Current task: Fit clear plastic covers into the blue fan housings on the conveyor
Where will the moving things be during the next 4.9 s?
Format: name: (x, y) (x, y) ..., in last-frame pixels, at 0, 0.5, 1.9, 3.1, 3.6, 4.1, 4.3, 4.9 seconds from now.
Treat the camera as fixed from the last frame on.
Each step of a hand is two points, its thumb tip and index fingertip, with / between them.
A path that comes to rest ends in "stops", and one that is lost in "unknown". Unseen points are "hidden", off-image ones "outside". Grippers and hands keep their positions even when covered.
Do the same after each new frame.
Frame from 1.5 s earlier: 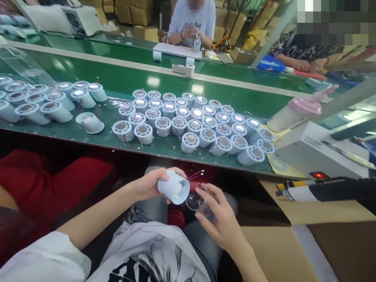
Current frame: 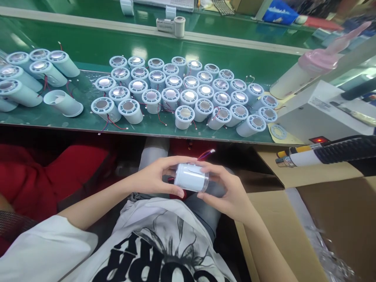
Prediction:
light blue fan housing: (190, 178) (192, 180) (193, 178) hidden (205, 41) stops
light blue fan housing: (184, 117) (184, 117) (184, 117) (184, 117) (184, 117) (180, 131) (184, 157) (194, 177)
clear plastic cover: hidden hidden hidden hidden hidden (256, 193) (215, 172) (223, 175)
right hand: (199, 193)/(200, 172) (202, 190)/(202, 170) (199, 198)/(202, 175) (367, 272)/(368, 276) unknown

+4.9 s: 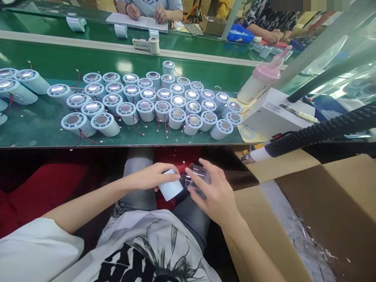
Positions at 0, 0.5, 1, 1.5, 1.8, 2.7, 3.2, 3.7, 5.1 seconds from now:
light blue fan housing: (170, 185) (179, 180) (187, 178) (229, 163) (227, 164) (217, 188) (190, 189) (182, 189) (188, 190)
clear plastic cover: (197, 179) (189, 185) (192, 180) (234, 166) (232, 167) (222, 191) (219, 195) (204, 198) (194, 192)
left hand: (182, 177)/(182, 179) (183, 198)/(187, 169) (186, 193)/(192, 166) (228, 171)/(233, 156) (228, 172)/(232, 157) (216, 209)/(223, 175) (194, 192)/(198, 181) (190, 195)/(192, 181) (188, 206)/(195, 176)
right hand: (193, 184)/(185, 170) (192, 184)/(195, 192) (196, 190)/(196, 179) (229, 175)/(234, 166) (226, 175)/(227, 163) (216, 200)/(220, 194) (218, 208)/(224, 191) (203, 209)/(203, 198) (194, 206)/(195, 188)

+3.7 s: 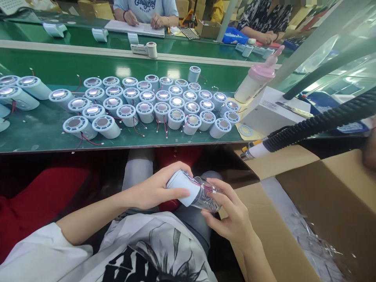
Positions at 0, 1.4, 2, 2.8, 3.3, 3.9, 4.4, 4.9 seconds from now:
light blue fan housing: (183, 187) (190, 188) (190, 194) (195, 193) (230, 168) (238, 183) (235, 187) (223, 193)
clear plastic cover: (206, 196) (195, 190) (197, 196) (201, 195) (235, 172) (249, 190) (246, 195) (235, 199)
left hand: (192, 192)/(193, 179) (190, 204)/(196, 174) (185, 213)/(198, 178) (189, 208)/(203, 175) (225, 179)/(235, 160) (221, 192)/(246, 194) (216, 206)/(243, 165) (205, 211)/(233, 174)
right hand: (206, 207)/(205, 195) (196, 204)/(196, 186) (199, 214)/(202, 190) (209, 198)/(206, 184) (245, 175)/(238, 168) (267, 196)/(252, 181) (250, 210)/(252, 185) (241, 217)/(244, 189)

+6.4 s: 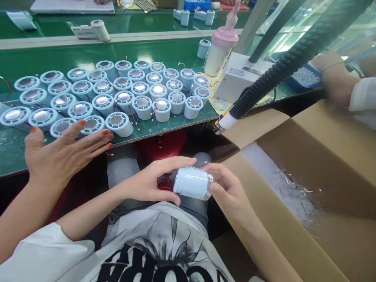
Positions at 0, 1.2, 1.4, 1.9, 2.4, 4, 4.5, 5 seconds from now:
light blue fan housing: (191, 183) (205, 145) (207, 141) (200, 170) (194, 173) hidden (128, 45) (128, 45)
clear plastic cover: (198, 184) (209, 148) (210, 145) (204, 172) (198, 175) hidden hidden hidden
light blue fan housing: (119, 124) (119, 124) (119, 124) (119, 124) (119, 124) hidden (117, 121) (140, 145)
left hand: (179, 207)/(197, 163) (201, 153)/(212, 133) (202, 148)/(212, 130) (192, 185)/(208, 158) (191, 184)/(196, 156) unknown
right hand: (208, 182)/(202, 172) (216, 142)/(204, 146) (217, 137)/(206, 143) (209, 154)/(202, 180) (202, 187)/(201, 179) unknown

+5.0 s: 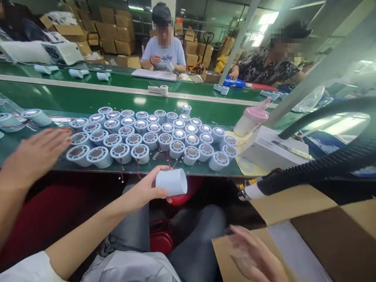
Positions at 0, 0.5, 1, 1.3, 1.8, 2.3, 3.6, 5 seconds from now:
light blue fan housing: (172, 183) (189, 226) (195, 219) (200, 228) (203, 229) (202, 238) (228, 203) (255, 271)
clear plastic cover: (242, 252) (208, 230) (210, 231) (208, 232) (210, 234) (211, 242) (233, 209) hidden
left hand: (170, 188)/(172, 173) (198, 226)/(199, 225) (204, 234)/(206, 214) (199, 251)/(212, 219) (201, 248)/(212, 213) (194, 263)/(215, 220) (230, 203)/(227, 189) outside/(237, 244)
right hand: (234, 263)/(225, 232) (205, 237)/(202, 232) (204, 236)/(206, 235) (217, 226)/(221, 243) (212, 252)/(213, 227) (212, 268)/(217, 229) (237, 217)/(236, 206) unknown

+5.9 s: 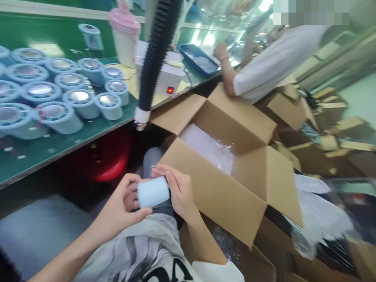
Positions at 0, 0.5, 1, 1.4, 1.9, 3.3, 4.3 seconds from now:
light blue fan housing: (153, 192) (134, 189) (116, 186) (95, 201) (105, 194) (99, 211) (100, 217)
clear plastic cover: hidden hidden (199, 152) (126, 184) (114, 191) (111, 205) (111, 212)
right hand: (170, 170)/(158, 164) (224, 161)/(225, 161) (191, 153)/(189, 143) (129, 191)/(120, 193) (115, 174)/(125, 185) (112, 210)/(115, 187) (109, 188)/(119, 196)

